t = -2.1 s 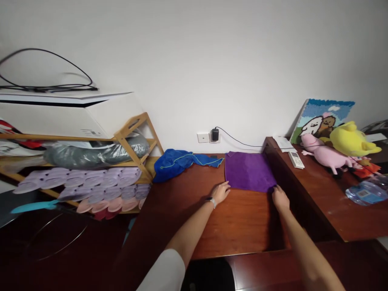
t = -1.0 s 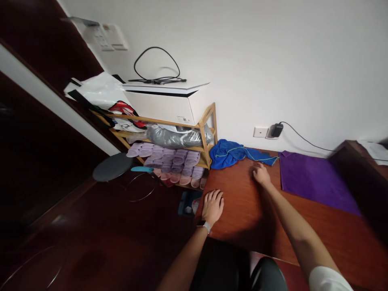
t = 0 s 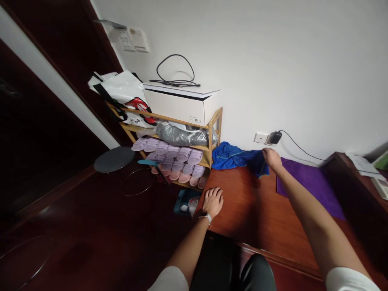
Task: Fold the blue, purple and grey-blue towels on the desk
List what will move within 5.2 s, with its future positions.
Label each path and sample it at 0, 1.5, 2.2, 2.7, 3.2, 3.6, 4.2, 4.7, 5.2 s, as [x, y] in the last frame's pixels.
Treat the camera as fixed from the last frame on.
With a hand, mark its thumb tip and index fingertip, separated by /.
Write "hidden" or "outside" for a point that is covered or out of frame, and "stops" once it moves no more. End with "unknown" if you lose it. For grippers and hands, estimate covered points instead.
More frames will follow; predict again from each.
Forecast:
blue towel with green trim: [250, 159] outside outside [279, 228] [265, 211] [264, 215] [260, 213] stops
left hand: [221, 196]/[224, 190] [236, 256]/[239, 251] [187, 232]/[186, 225] unknown

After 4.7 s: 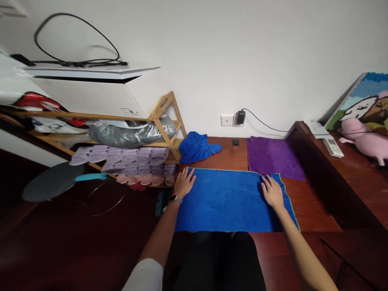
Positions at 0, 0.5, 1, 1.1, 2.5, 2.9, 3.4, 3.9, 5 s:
left hand: [195, 176]/[194, 169] [193, 173]/[192, 166] [185, 166]/[185, 166] [184, 164]/[185, 164] [211, 165]/[214, 162] [179, 165]/[183, 161] [188, 182]/[195, 178] [202, 202]/[209, 195] [195, 217]/[197, 215]
right hand: [263, 184]/[263, 178] [281, 178]/[281, 177] [279, 169]/[279, 168] [278, 166]/[279, 166] [241, 166]/[238, 163] [288, 171]/[280, 166] [280, 181]/[272, 180] [258, 202]/[249, 199] [305, 201]/[301, 197]

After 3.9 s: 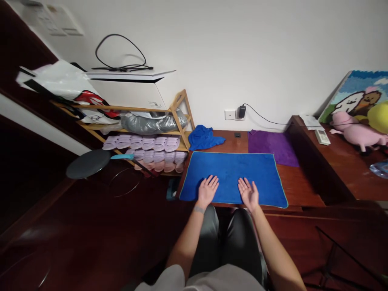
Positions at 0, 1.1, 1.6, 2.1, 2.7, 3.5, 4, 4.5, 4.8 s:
blue towel with green trim: [233, 176] [232, 177] [234, 178] [232, 178] [228, 177] [206, 186] [206, 186] [205, 183] [205, 188]
left hand: [207, 179]/[213, 175] [201, 188]/[203, 187] [292, 212]/[291, 211] [290, 211]/[290, 211] [276, 208]/[278, 205] [177, 205]/[179, 207] [178, 203]/[181, 205] [179, 202]/[181, 203] [174, 203]/[176, 202]
right hand: [253, 181]/[246, 178] [293, 181]/[290, 178] unknown

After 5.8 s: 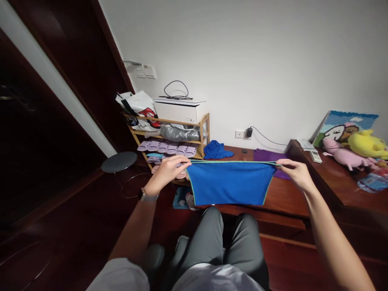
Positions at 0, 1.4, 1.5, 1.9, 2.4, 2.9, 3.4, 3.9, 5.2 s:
blue towel with green trim: [230, 183] [239, 179] [238, 179] [238, 177] [237, 178] [233, 170] [230, 172] [230, 177] [232, 177]
left hand: [190, 163]/[191, 164] [201, 161]/[200, 163] [200, 161]/[200, 163] [198, 158]/[197, 159] [196, 157]/[193, 155] [195, 153]/[191, 152] [216, 169]/[216, 168] [215, 190]/[215, 183] [205, 180]/[209, 177]
right hand: [277, 166]/[276, 163] [287, 174]/[288, 173] [287, 176]/[287, 174] [287, 175]/[288, 175] [298, 176]/[298, 172] [287, 168]/[289, 168] [244, 177]/[243, 174] [246, 194]/[246, 188] [261, 187]/[257, 183]

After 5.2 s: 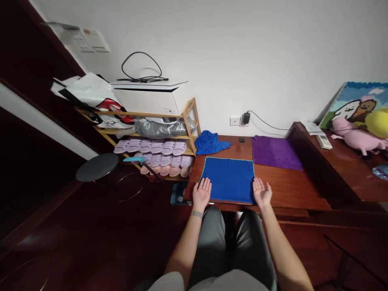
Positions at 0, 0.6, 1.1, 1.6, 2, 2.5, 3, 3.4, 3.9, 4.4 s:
left hand: [199, 182]/[204, 177] [197, 181]/[202, 175] [200, 179]/[205, 175] [209, 177]/[213, 173] [199, 181]/[202, 176] [201, 182]/[205, 178] [221, 170]/[224, 168] [203, 169]/[205, 167] [207, 165]/[209, 163] [214, 160]/[217, 158]
right hand: [264, 182]/[259, 178] [264, 184]/[259, 180] [256, 184]/[252, 183] [250, 181]/[247, 179] [268, 187]/[264, 185] [273, 188]/[267, 185] [246, 171]/[241, 171] [265, 174]/[260, 171] [258, 169]/[254, 168] [252, 159]/[248, 159]

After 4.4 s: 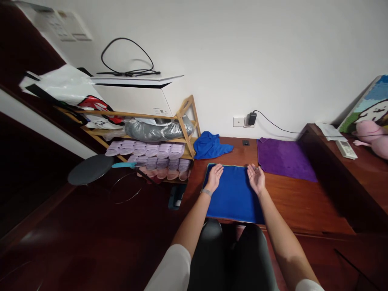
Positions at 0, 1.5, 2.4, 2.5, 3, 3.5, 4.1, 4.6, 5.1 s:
left hand: [215, 167]/[218, 165] [215, 169]/[215, 168] [218, 177]/[218, 170] [221, 176]/[222, 169] [215, 168]/[214, 164] [198, 164]/[204, 161] [201, 177]/[210, 173] [216, 191]/[223, 184] [191, 191]/[200, 184]
right hand: [258, 167]/[254, 167] [256, 182]/[257, 177] [250, 177]/[255, 170] [245, 175]/[250, 168] [248, 174]/[253, 168] [265, 168]/[258, 165] [259, 183]/[252, 180] [241, 196]/[233, 189] [278, 202]/[268, 198]

